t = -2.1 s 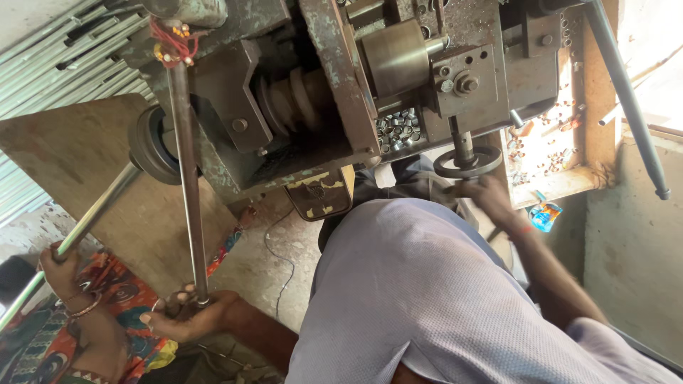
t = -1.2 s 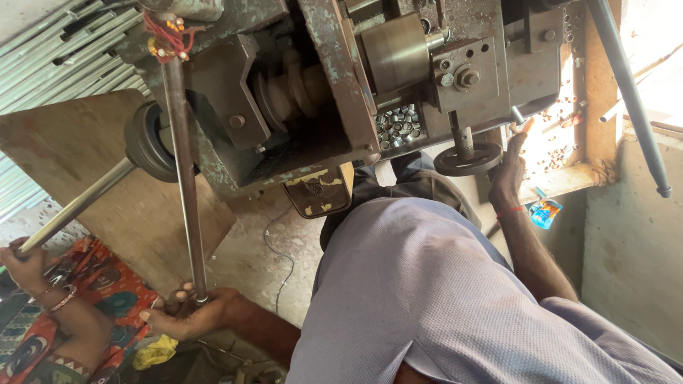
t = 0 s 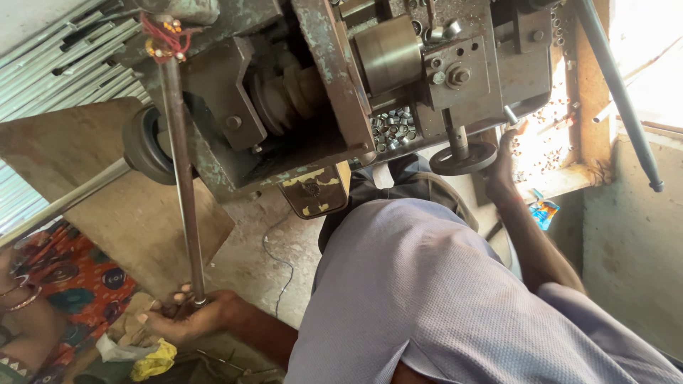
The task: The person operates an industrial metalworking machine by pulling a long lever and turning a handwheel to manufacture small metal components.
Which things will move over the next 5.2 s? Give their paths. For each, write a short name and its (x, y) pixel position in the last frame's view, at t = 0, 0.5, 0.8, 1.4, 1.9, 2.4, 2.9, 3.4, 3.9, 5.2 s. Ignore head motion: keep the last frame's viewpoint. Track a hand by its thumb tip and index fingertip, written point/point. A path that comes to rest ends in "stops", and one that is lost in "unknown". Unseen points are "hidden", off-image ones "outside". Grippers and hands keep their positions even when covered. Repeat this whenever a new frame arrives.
long steel lever with red thread: (182, 170) (182, 172) (192, 172) (196, 174) (198, 174) (184, 172) stops
left hand: (172, 293)/(142, 313) (151, 320)/(157, 303) (193, 297)/(167, 322) (198, 293)/(165, 314) (207, 296)/(178, 313) (179, 290)/(143, 319) (178, 289)/(144, 316) (181, 290)/(146, 318) (181, 292)/(149, 318) (141, 326)/(156, 305)
right hand: (518, 127)/(470, 140) (473, 170)/(462, 167) (450, 159)/(454, 153) (435, 164)/(446, 158) (435, 167)/(437, 155) (478, 171)/(471, 164) (514, 146)/(479, 156) (519, 126)/(479, 149) (510, 120)/(462, 137) (428, 178)/(432, 173)

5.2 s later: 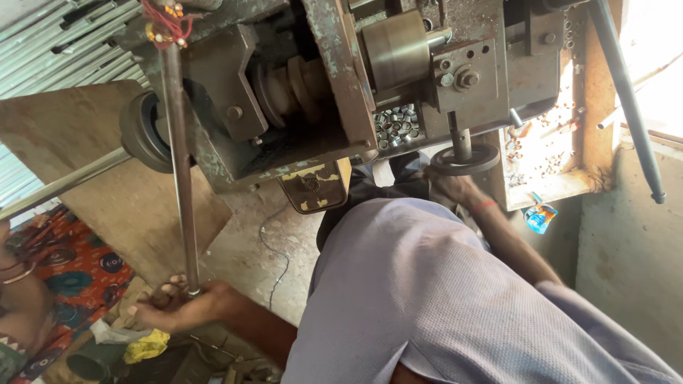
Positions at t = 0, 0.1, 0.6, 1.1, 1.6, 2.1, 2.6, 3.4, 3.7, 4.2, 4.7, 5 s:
left hand: (134, 312)/(150, 292) (132, 312)/(140, 292) (166, 285)/(136, 303) (162, 303)/(135, 299) (168, 297)/(144, 300) (154, 304)/(129, 314) (191, 281)/(154, 310) (176, 278)/(140, 307) (176, 277)/(140, 303) (172, 282)/(139, 303) stops
right hand: (428, 178)/(432, 172) (444, 175)/(440, 173) (494, 157)/(475, 153) (525, 133)/(494, 135) (513, 125)/(468, 139) (439, 170)/(436, 177) (446, 169)/(454, 165) (451, 180)/(443, 182) (451, 166)/(446, 166) (524, 134)/(484, 142) (522, 128)/(472, 144) (518, 127)/(472, 141)

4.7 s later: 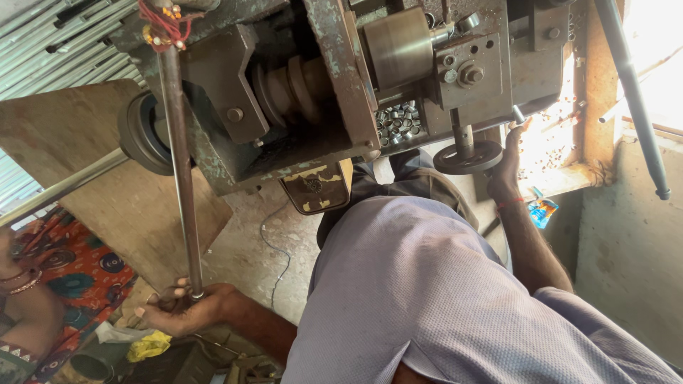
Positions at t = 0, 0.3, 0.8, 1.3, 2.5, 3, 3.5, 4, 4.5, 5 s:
long steel lever with red thread: (181, 161) (181, 162) (180, 161) (198, 163) (182, 163) stops
left hand: (177, 281)/(141, 308) (171, 281)/(139, 308) (177, 283)/(143, 308) (212, 283)/(177, 315) (181, 283)/(144, 308) (180, 282)/(142, 305) (176, 283)/(142, 308) (193, 283)/(150, 312) (177, 281)/(139, 311) (178, 282)/(144, 305)
right hand: (524, 123)/(473, 140) (521, 122)/(474, 137) (462, 159)/(457, 153) (471, 157)/(466, 146) (527, 135)/(484, 143) (523, 125)/(471, 140) (435, 169)/(434, 175) (456, 176)/(452, 169) (452, 178)/(441, 182) (499, 153)/(475, 159)

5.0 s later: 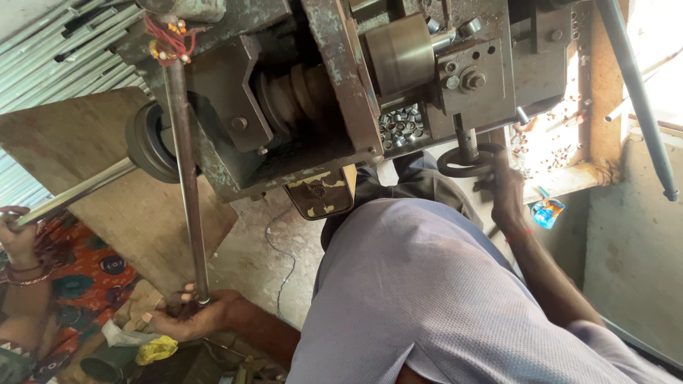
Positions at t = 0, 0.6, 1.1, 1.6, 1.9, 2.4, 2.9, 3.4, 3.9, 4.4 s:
left hand: (185, 288)/(152, 311) (184, 288)/(148, 313) (181, 287)/(148, 314) (186, 290)/(151, 313) (201, 291)/(166, 321) (206, 288)/(164, 322) (187, 291)/(153, 318) stops
right hand: (503, 155)/(479, 160) (531, 129)/(484, 145) (529, 128)/(478, 142) (483, 160)/(475, 158) (449, 170)/(457, 164) (424, 168)/(429, 167) (468, 160)/(465, 156) (526, 133)/(485, 144) (523, 126)/(478, 142) (528, 135)/(480, 146)

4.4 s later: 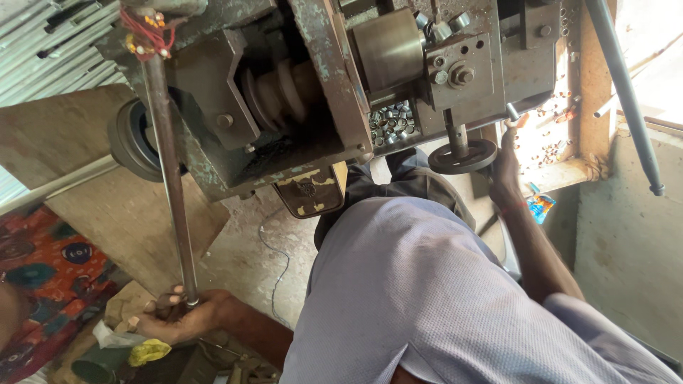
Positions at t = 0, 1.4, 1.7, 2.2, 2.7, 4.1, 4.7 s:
left hand: (173, 291)/(137, 317) (174, 290)/(142, 318) (172, 291)/(141, 319) (165, 302)/(131, 315) (167, 291)/(133, 317) (189, 289)/(151, 320) (178, 285)/(135, 314)
right hand: (519, 131)/(472, 142) (478, 168)/(467, 161) (451, 171)/(446, 175) (519, 129)/(478, 142) (510, 121)/(463, 137) (420, 175)/(423, 175) (451, 172)/(442, 179)

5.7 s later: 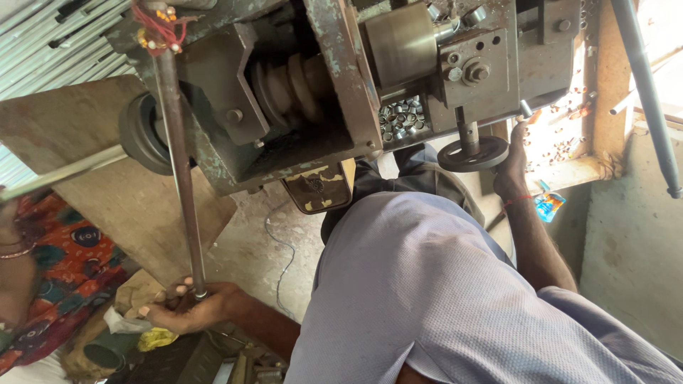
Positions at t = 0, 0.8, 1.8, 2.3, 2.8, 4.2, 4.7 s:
long steel lever with red thread: (180, 163) (178, 162) (180, 160) (183, 160) (183, 160) (195, 160) (181, 160)
left hand: (186, 282)/(148, 308) (183, 281)/(150, 303) (179, 281)/(147, 305) (180, 281)/(151, 304) (184, 277)/(157, 303) (195, 281)/(165, 300) (171, 281)/(143, 300)
right hand: (525, 119)/(477, 134) (483, 163)/(471, 166) (469, 154)/(462, 153) (531, 125)/(490, 135) (526, 118)/(479, 133) (446, 156)/(448, 153) (474, 170)/(460, 168)

